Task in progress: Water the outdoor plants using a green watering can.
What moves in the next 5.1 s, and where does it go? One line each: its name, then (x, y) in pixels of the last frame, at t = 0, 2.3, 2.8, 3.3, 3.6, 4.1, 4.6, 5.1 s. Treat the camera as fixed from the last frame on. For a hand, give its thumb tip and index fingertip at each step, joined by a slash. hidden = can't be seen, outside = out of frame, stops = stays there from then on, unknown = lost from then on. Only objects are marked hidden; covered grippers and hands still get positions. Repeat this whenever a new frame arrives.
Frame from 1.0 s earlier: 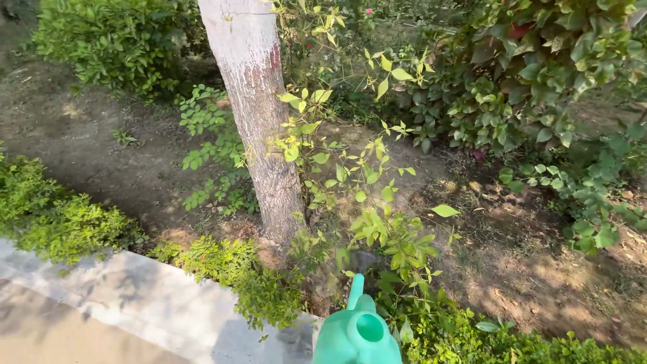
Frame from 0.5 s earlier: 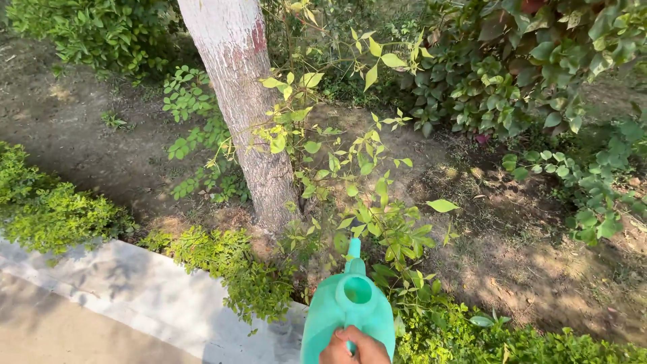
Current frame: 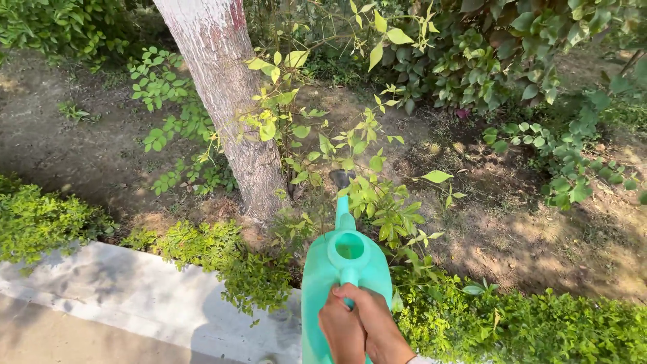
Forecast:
green watering can: (347, 283) hidden hidden (240, 201) (245, 213) (237, 205) (240, 187) (238, 193)

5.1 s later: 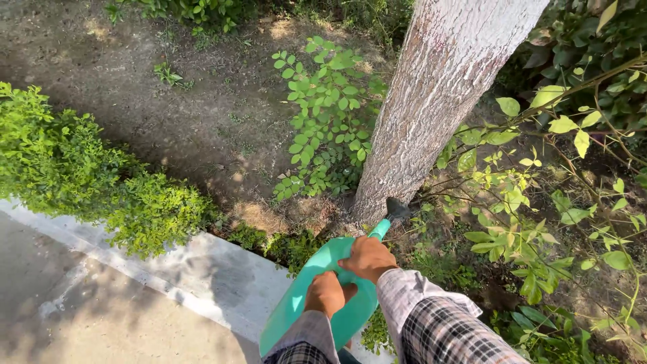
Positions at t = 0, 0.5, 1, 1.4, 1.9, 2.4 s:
green watering can: (319, 288) (318, 288) (326, 277) (310, 272) (291, 256) (274, 225)
left hand: (353, 288)/(336, 283) (350, 291)/(334, 291) (347, 298)/(335, 296) (329, 304)/(322, 295) (305, 291)/(297, 276) (285, 254)/(280, 242)
right hand: (341, 266)/(355, 260) (334, 268)/(355, 263) (331, 272)/(349, 265) (317, 272)/(336, 268) (291, 255)/(312, 254) (274, 222)/(295, 219)

